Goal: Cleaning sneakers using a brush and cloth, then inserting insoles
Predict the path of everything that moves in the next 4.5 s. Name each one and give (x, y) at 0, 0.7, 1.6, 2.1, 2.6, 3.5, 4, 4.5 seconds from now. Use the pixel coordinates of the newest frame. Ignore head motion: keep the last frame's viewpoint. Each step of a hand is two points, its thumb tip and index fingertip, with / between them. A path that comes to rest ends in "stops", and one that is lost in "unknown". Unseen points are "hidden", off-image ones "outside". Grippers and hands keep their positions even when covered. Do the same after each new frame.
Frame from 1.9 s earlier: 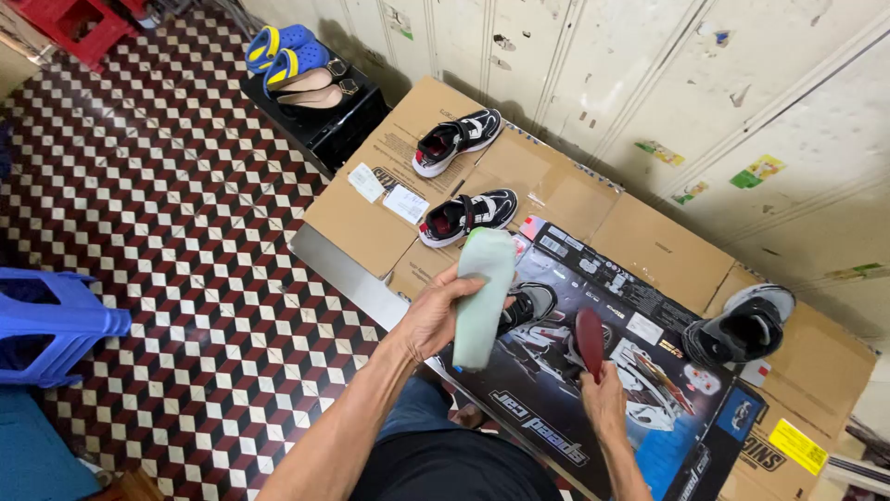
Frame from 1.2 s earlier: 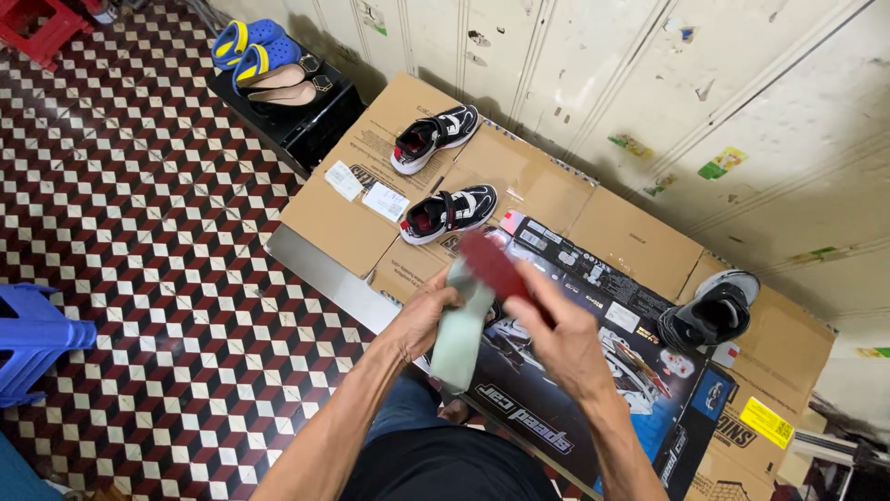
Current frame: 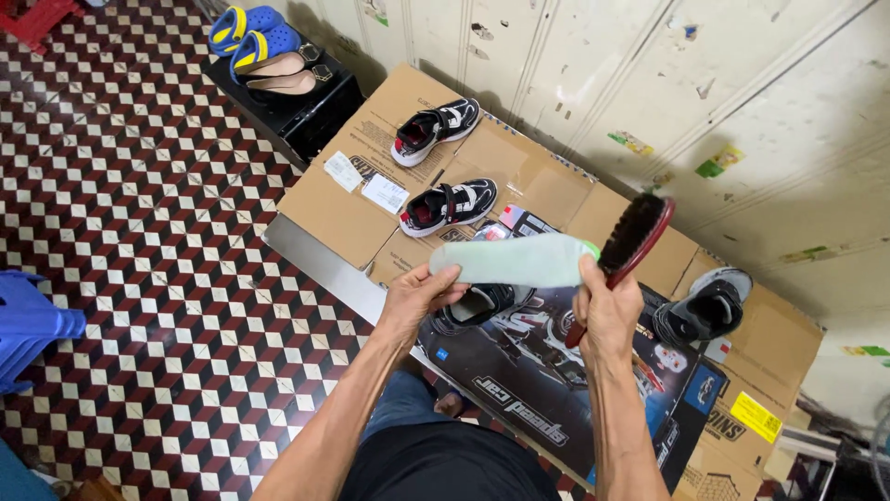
pale green and grey insole: (512, 262) (460, 257) (462, 292) (504, 257) (510, 265) (446, 265) (483, 251) (475, 236)
dark red shoe brush: (629, 253) (548, 290) (494, 236) (549, 225) (625, 221) (465, 251) (521, 238) (482, 274)
left hand: (451, 270)/(459, 269) (452, 245)/(465, 234) (467, 268)/(478, 257) (503, 284)/(493, 230) (460, 284)/(473, 284) (433, 242)/(459, 233) (451, 273)/(476, 268) (458, 263)/(478, 225)
right hand: (585, 259)/(591, 262) (508, 299)/(511, 310) (503, 258)/(515, 233) (531, 254)/(529, 243) (586, 236)/(588, 231) (476, 276)/(486, 243) (498, 258)/(516, 230) (492, 297)/(498, 272)

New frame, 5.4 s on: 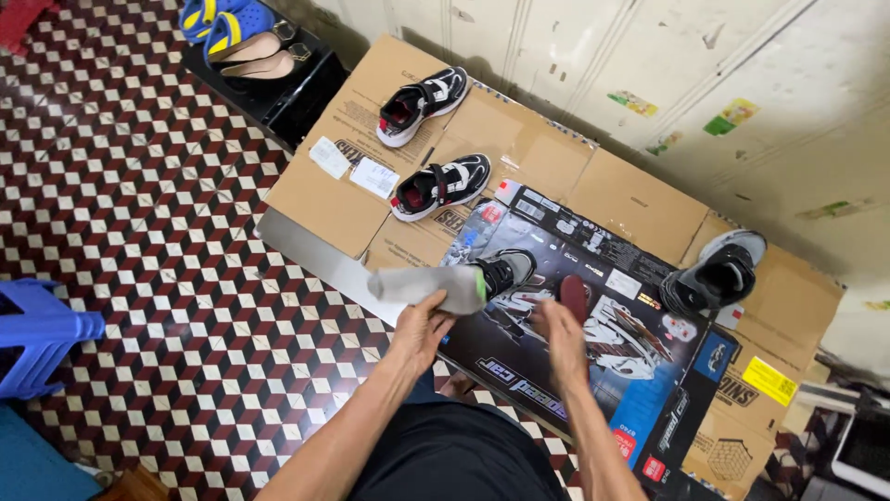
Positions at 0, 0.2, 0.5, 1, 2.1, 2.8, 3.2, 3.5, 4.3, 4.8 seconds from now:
pale green and grey insole: (428, 288) (482, 298) (573, 338) (499, 322) (495, 349) (503, 343) (511, 335) (509, 310) (506, 294) (506, 334)
grey and black sneaker: (501, 274) (501, 274) (494, 276) (487, 265) (508, 266) (507, 267) (516, 248) (515, 251) (513, 259) (510, 263)
left hand: (441, 293)/(444, 288) (491, 312)/(498, 313) (476, 259)/(470, 251) (506, 263)/(501, 268) (488, 291)/(501, 267) (487, 285)/(497, 258) (532, 287)/(534, 279) (527, 261)/(511, 282) (519, 264)/(509, 282) (497, 302)/(518, 272)
right hand: (549, 303)/(540, 302) (503, 312)/(501, 310) (593, 352)/(597, 346) (506, 287)/(526, 275) (512, 301)/(523, 303) (515, 303)/(531, 304) (516, 298)/(516, 295) (502, 309)/(495, 314) (490, 324)/(510, 310) (492, 361)/(500, 358)

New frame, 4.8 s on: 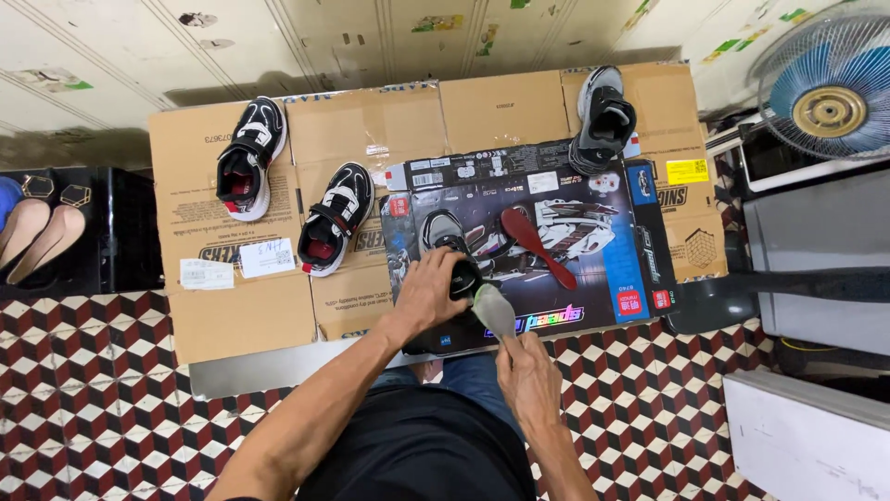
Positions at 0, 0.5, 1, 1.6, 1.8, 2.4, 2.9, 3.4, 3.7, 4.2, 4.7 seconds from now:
pale green and grey insole: (495, 313) (476, 306) (469, 282) (472, 285) (476, 295) (473, 287) (470, 282) hidden hidden hidden hidden
grey and black sneaker: (451, 255) (451, 254) (450, 253) (449, 251) (451, 255) (450, 250) (451, 254) (451, 252) (448, 252) (447, 246) (451, 219)
left hand: (466, 294)/(462, 255) (455, 277)/(453, 265) (458, 273)/(451, 259) (456, 270)/(448, 260) (455, 269)/(448, 260) (456, 268)/(448, 260) (456, 268)/(449, 261) (447, 270)/(448, 258) (435, 283)/(431, 274) (426, 255)/(436, 254) (422, 249)/(438, 236)
right hand: (503, 344)/(506, 335) (486, 334)/(490, 335) (466, 299)/(473, 304) (461, 315)/(474, 282) (473, 329)/(485, 297) (467, 286)/(464, 282) (464, 312)/(461, 285) (468, 319)/(466, 293) (497, 295)/(494, 287) (483, 266)/(478, 286) (501, 228)/(486, 234)

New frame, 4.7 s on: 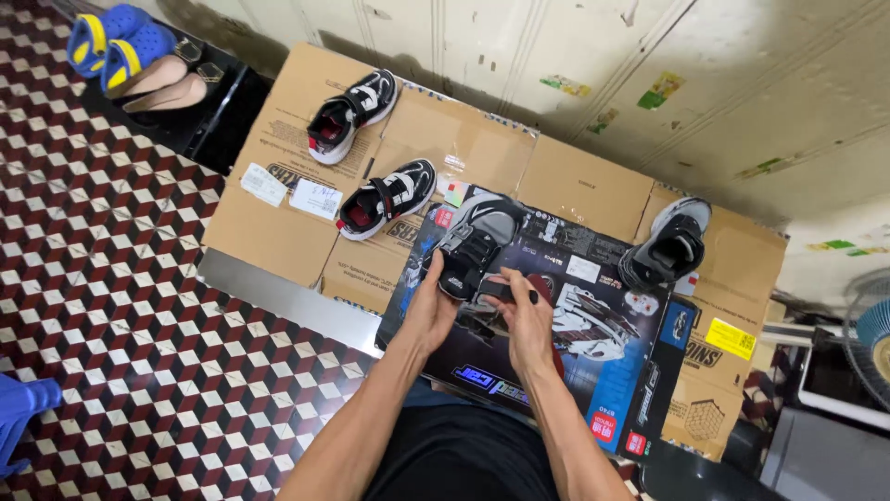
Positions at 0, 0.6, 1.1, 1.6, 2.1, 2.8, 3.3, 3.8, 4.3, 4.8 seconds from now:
dark red shoe brush: (540, 295) (540, 295) (540, 295) (540, 295) (540, 295) (540, 295) (540, 295) (533, 307) (360, 234) (277, 216)
grey and black sneaker: (473, 245) (460, 219) (456, 220) (460, 221) (473, 239) (457, 273) (461, 281) (429, 279) (345, 269) (274, 265)
left hand: (433, 255)/(456, 254) (431, 247)/(445, 238) (454, 260)/(455, 280) (462, 268)/(475, 274) (451, 246)/(469, 260) (423, 272)/(447, 273) (454, 274)/(465, 280) (397, 284)/(418, 277) (325, 272)/(347, 267) (263, 274)/(294, 263)
right hand: (510, 276)/(496, 275) (515, 266)/(511, 254) (481, 268)/(498, 244) (481, 285)/(501, 245) (463, 300)/(476, 258) (470, 333)/(472, 304) (498, 339)/(500, 321) (537, 338)/(551, 328) (392, 254)/(399, 250) (328, 234)/(336, 225)

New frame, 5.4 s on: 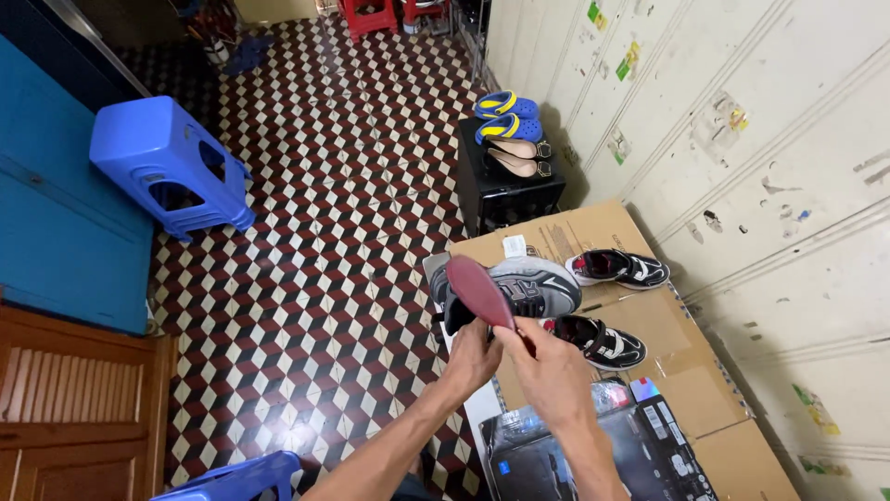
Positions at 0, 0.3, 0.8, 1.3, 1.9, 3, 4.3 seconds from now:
dark red shoe brush: (483, 296) (494, 287) (552, 299) (629, 308) (537, 407) outside outside
grey and black sneaker: (515, 292) (509, 288) (499, 290) (519, 302) (504, 256) (656, 491) outside
left hand: (504, 329)/(496, 320) (507, 338)/(502, 335) (522, 325)/(518, 312) (494, 299)/(507, 296) (468, 263)/(480, 254) (649, 473)/(653, 483) outside
right hand: (503, 331)/(513, 322) (508, 322)/(513, 322) (565, 331)/(572, 337) (609, 338)/(609, 345) (519, 438)/(523, 436) outside outside

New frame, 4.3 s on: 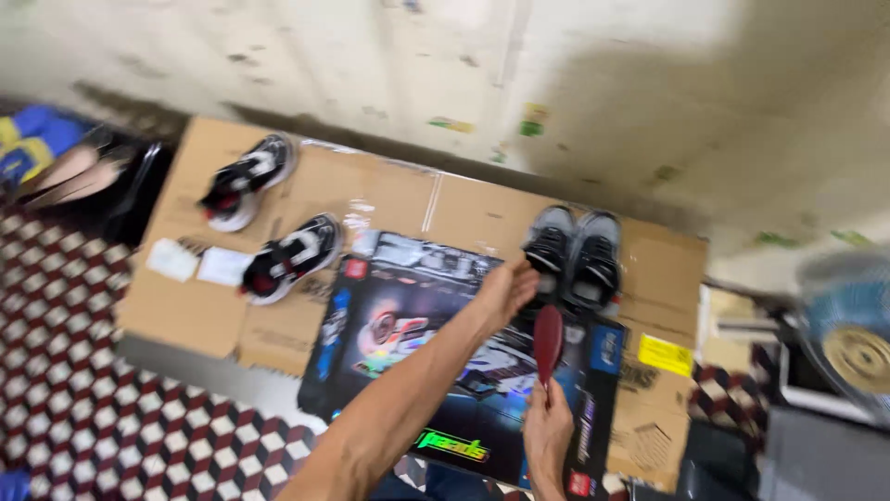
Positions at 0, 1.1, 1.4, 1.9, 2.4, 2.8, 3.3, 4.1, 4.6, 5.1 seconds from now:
dark red shoe brush: (547, 348) (281, 327) (277, 282) (291, 282) (305, 283) (267, 321) (356, 328) (276, 414) stops
black, white and red sneaker: (291, 257) (291, 257) (288, 236) (304, 240) (240, 266) (227, 299) (234, 318) (237, 334) (226, 341) (230, 324)
left hand: (515, 253)/(528, 262) (234, 314)/(252, 305) (234, 275)/(232, 260) (269, 295)/(266, 281) (237, 337)/(221, 323) (239, 372)/(218, 361) (240, 388)/(218, 379) (235, 415)/(207, 402) (191, 442)/(161, 423) (189, 370)/(221, 354)
right hand: (533, 387)/(527, 383) (310, 350)/(321, 344) (305, 312)/(313, 311) unknown

